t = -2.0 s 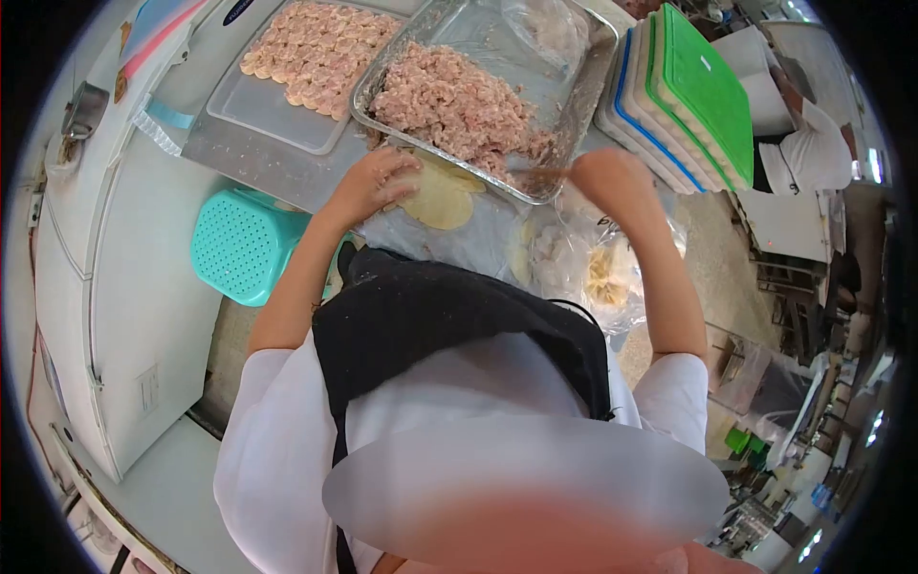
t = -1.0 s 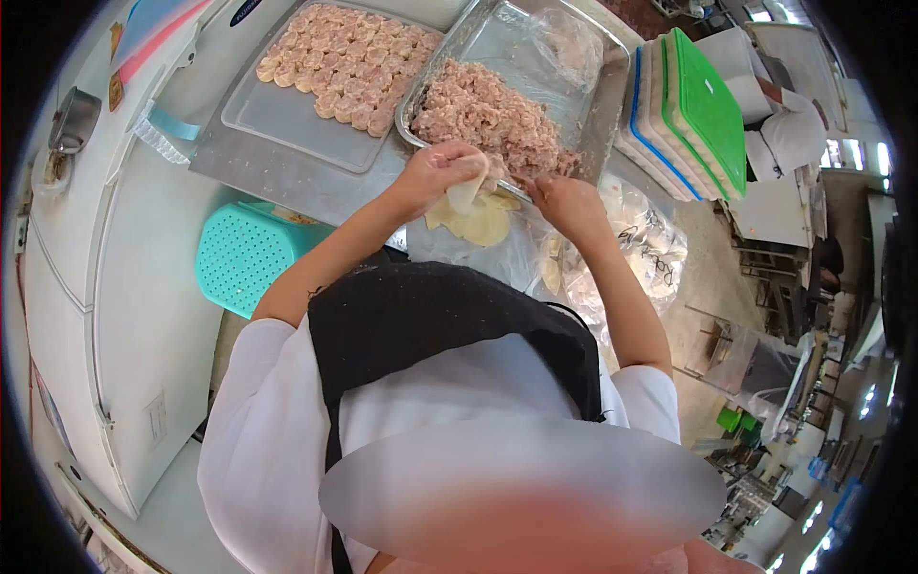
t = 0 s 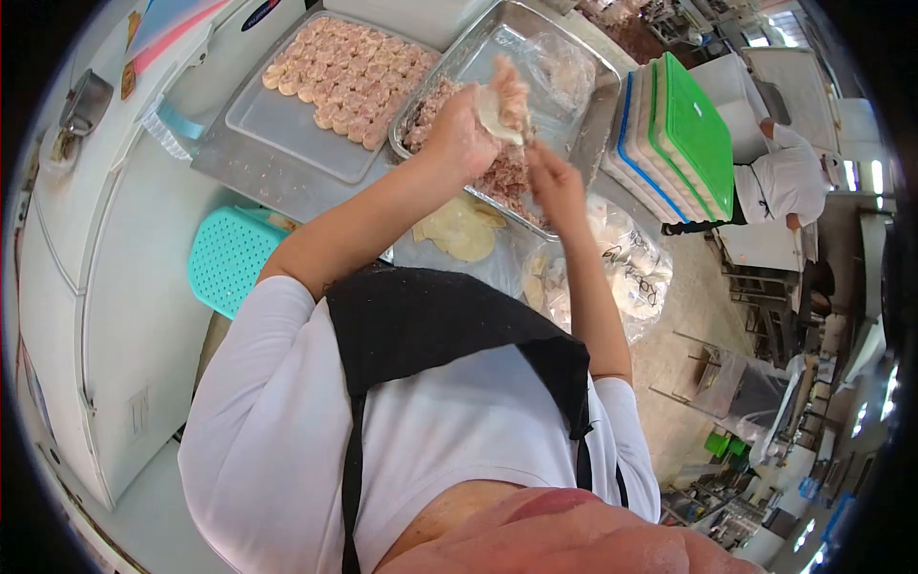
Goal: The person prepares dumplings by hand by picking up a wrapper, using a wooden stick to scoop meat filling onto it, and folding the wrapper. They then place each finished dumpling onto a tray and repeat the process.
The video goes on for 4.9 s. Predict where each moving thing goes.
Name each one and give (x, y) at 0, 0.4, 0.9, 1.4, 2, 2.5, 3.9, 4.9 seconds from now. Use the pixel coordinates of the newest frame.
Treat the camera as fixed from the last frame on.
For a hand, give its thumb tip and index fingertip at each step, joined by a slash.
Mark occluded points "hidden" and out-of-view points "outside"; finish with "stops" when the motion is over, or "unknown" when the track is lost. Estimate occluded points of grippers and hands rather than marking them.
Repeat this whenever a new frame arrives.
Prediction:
wooden spreading stick: (522, 122) (501, 138) (558, 165) (545, 158) (557, 185) (585, 179) (511, 172) (516, 527)
round dumpling wrapper: (496, 115) (465, 103) (509, 143) (492, 145) (513, 159) (520, 153) (496, 133) (449, 405)
left hand: (466, 87)/(495, 84) (433, 59)/(480, 75) (525, 159)/(528, 93) (506, 170)/(503, 143) (528, 187)/(532, 159) (533, 188)/(533, 139) (491, 162)/(514, 141) (447, 433)/(454, 409)
right hand: (536, 154)/(522, 151) (531, 171)/(529, 157) (588, 192)/(578, 180) (583, 196)/(585, 178) (580, 209)/(567, 196) (602, 210)/(596, 203) (520, 225)/(529, 213) (498, 547)/(502, 540)

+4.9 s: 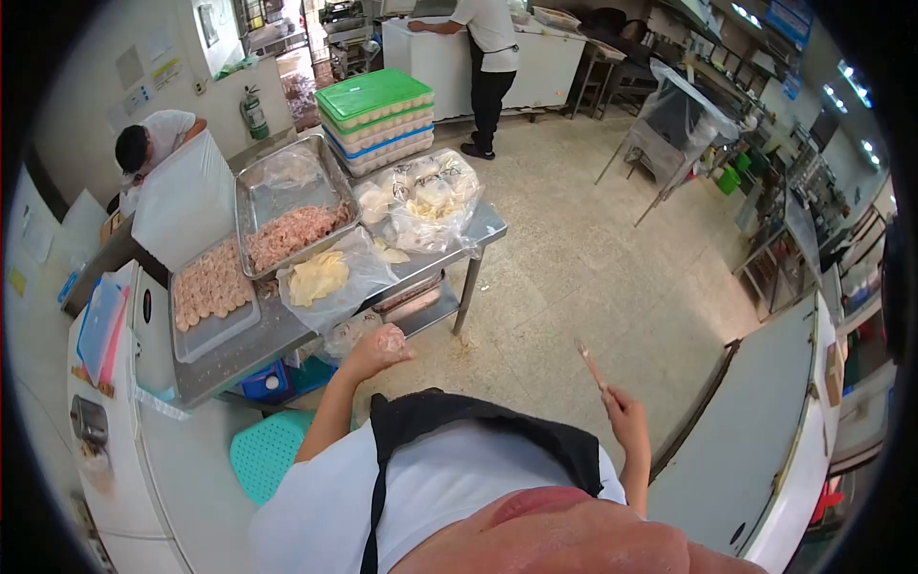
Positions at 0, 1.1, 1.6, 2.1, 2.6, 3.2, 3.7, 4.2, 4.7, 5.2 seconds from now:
wooden spreading stick: (591, 367) (421, 276) (355, 256) (377, 233) (349, 203) (323, 232) (317, 211) (321, 235) (303, 239) (281, 213)
round dumpling wrapper: (389, 340) (269, 326) (205, 311) (196, 318) (202, 299) hidden hidden hidden hidden hidden
round dumpling wrapper: hidden hidden hidden hidden hidden (298, 265) (284, 260) (286, 252) (257, 263) (249, 225)
left hand: (413, 358)/(402, 343) (283, 342)/(276, 321) (210, 320)/(200, 308) (204, 324)/(193, 305) (209, 298)/(197, 293) (297, 269)/(297, 270) (283, 256)/(287, 254) (279, 249)/(283, 247) (248, 259)/(252, 256) (219, 222)/(244, 206)
right hand: (603, 396)/(605, 391) (443, 309)/(446, 296) (369, 287)/(376, 277) (391, 255)/(398, 250) (358, 190)/(373, 187) (331, 226)/(339, 225) (317, 208)/(325, 204) (333, 220)/(339, 219) (314, 227)/(323, 232) (299, 207)/(297, 205)

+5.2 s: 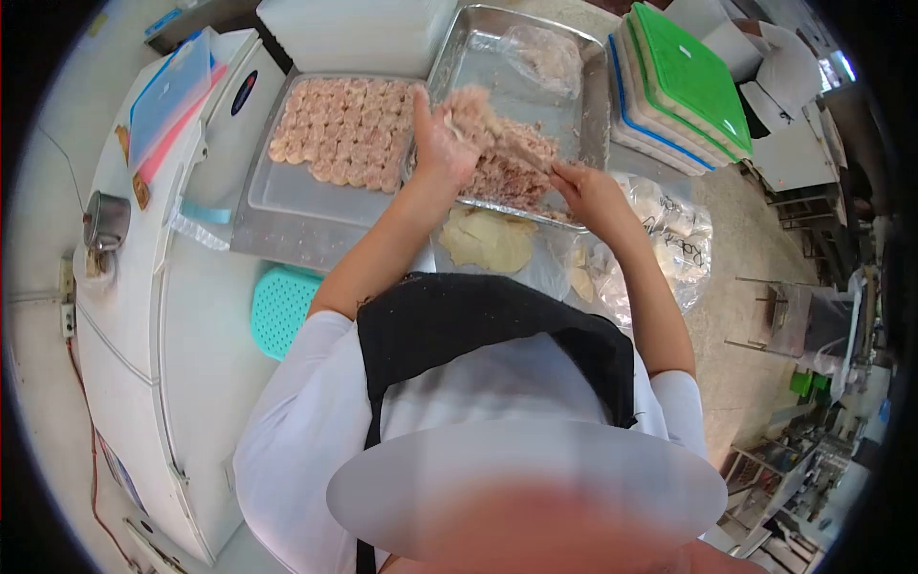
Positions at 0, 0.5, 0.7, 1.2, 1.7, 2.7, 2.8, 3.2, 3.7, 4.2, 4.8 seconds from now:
wooden spreading stick: (519, 152) (535, 152) (573, 154) (568, 159) (601, 143) (526, 169) (491, 169) (537, 177) (542, 197) (567, 215) (548, 214)
round dumpling wrapper: (459, 126) (480, 121) (514, 124) (502, 157) (529, 142) (436, 155) (401, 152) (289, 169) (300, 165) hidden hidden
left hand: (413, 90)/(467, 88) (444, 81)/(483, 87) (533, 134)/(524, 106) (525, 173)/(525, 153) (545, 162)/(542, 115) (456, 174)/(443, 143) (422, 174)/(413, 142) (299, 177)/(283, 149) (315, 177)/(307, 141) (531, 246)/(530, 231) (509, 245)/(509, 229)
right hand: (551, 175)/(548, 160) (569, 178)/(567, 162) (607, 172)/(594, 160) (599, 179)/(591, 171) (636, 170)/(625, 156) (561, 205)/(557, 181) (534, 201)/(533, 176) (545, 220)/(541, 204) (567, 222)/(570, 222) (600, 212)/(603, 213) (581, 226)/(583, 227)

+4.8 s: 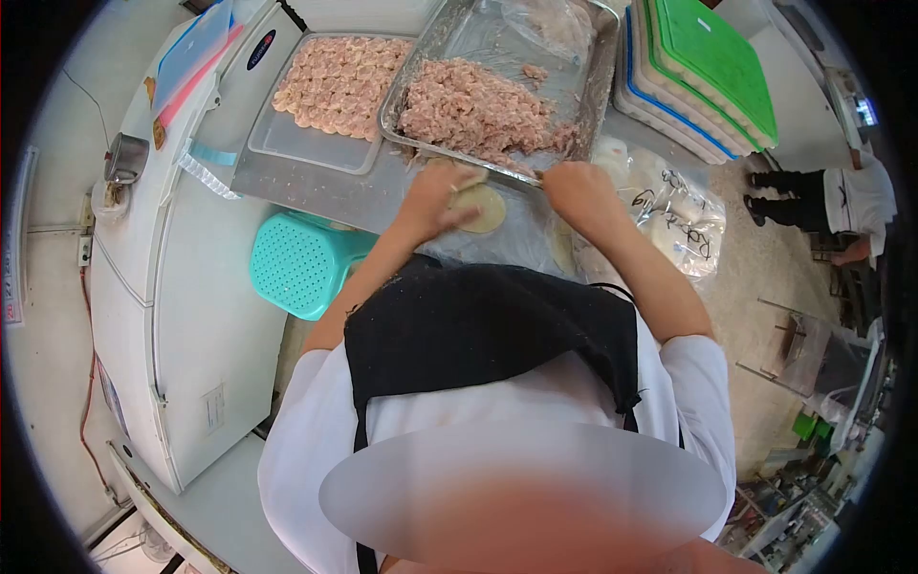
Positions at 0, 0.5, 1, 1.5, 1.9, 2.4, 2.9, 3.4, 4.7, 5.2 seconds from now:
wooden spreading stick: (519, 168) (510, 159) (522, 148) (554, 126) (493, 151) (496, 160) (454, 147) (433, 122) (418, 106) (413, 99)
round dumpling wrapper: hidden hidden hidden hidden hidden (445, 165) (418, 173) (410, 169) (393, 153) (391, 154)
clear plastic sheet with pile of yellow wrappers: (479, 214) (479, 214) (461, 200) (455, 193) (449, 194) (450, 203) stops
left hand: (474, 196)/(475, 180) (460, 210)/(464, 197) (449, 186)/(450, 182) (472, 196)/(468, 189) (476, 212)/(468, 203) (424, 155)/(437, 152) (382, 150)/(396, 142) (396, 153)/(411, 150) (386, 157)/(406, 140) (385, 146)/(401, 139)
right hand: (555, 183)/(560, 186) (534, 165)/(541, 175) (548, 155)/(562, 159) (583, 153)/(588, 150) (510, 180)/(492, 183) (498, 199)/(507, 203) (455, 190)/(467, 190) (411, 169)/(424, 168) (402, 151)/(399, 158) (397, 143)/(402, 155)

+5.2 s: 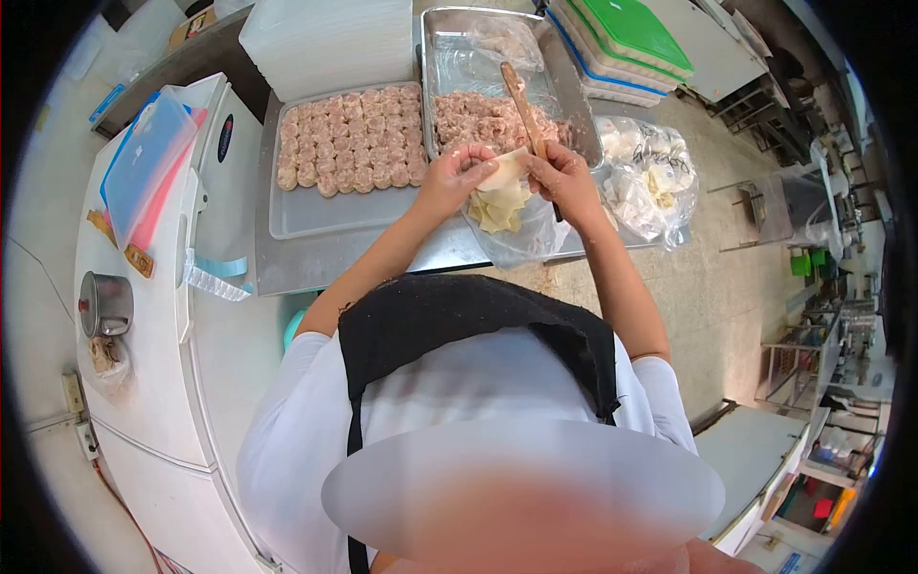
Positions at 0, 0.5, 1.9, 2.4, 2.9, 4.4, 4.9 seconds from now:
wooden spreading stick: (526, 118) (551, 121) (550, 161) (539, 112) (559, 110) (552, 120) (578, 131)
round dumpling wrapper: (505, 171) (494, 164) (485, 150) (493, 101) (530, 104) (527, 105) (522, 102)
left hand: (492, 167)/(494, 160) (494, 165)/(488, 167) (468, 143)/(476, 132) (451, 84)/(483, 77) (488, 86)/(519, 83) (537, 126)/(537, 98) (550, 120)/(536, 98)
right hand: (525, 156)/(526, 167) (579, 127)/(587, 132) (571, 157)/(575, 164) (575, 125)/(566, 116) (594, 123)/(589, 117) (585, 144)/(576, 136) (603, 133)/(597, 133)

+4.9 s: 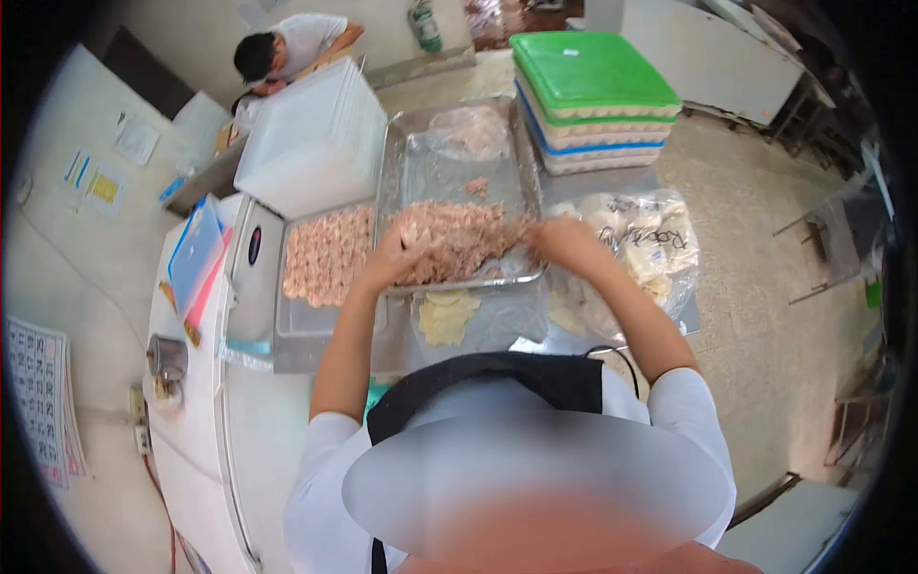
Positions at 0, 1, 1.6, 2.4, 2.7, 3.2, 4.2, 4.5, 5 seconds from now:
wooden spreading stick: (505, 237) (466, 245) (463, 279) (503, 234) (507, 236) (494, 273) (451, 240) (444, 212) (480, 223)
round dumpling wrapper: (410, 232) (389, 261) (289, 307) hidden hidden hidden hidden hidden hidden
round dumpling wrapper: hidden hidden hidden hidden (449, 310) (440, 296) (378, 262) (412, 231) (417, 232)
left hand: (439, 245)/(433, 220) (412, 275)/(403, 249) (298, 313)/(279, 295) (412, 322)/(411, 302) (451, 309)/(447, 296) (430, 297)/(429, 292) (367, 258)/(380, 251) (368, 219)/(406, 202) (372, 225)/(406, 210)
right hand: (532, 233)/(534, 232) (499, 243)/(494, 231) (475, 313)/(473, 305) (523, 242)/(527, 244) (541, 223)/(547, 225) (522, 274)/(524, 271) (469, 246)/(478, 263) (466, 220)/(463, 234) (513, 230)/(512, 221)

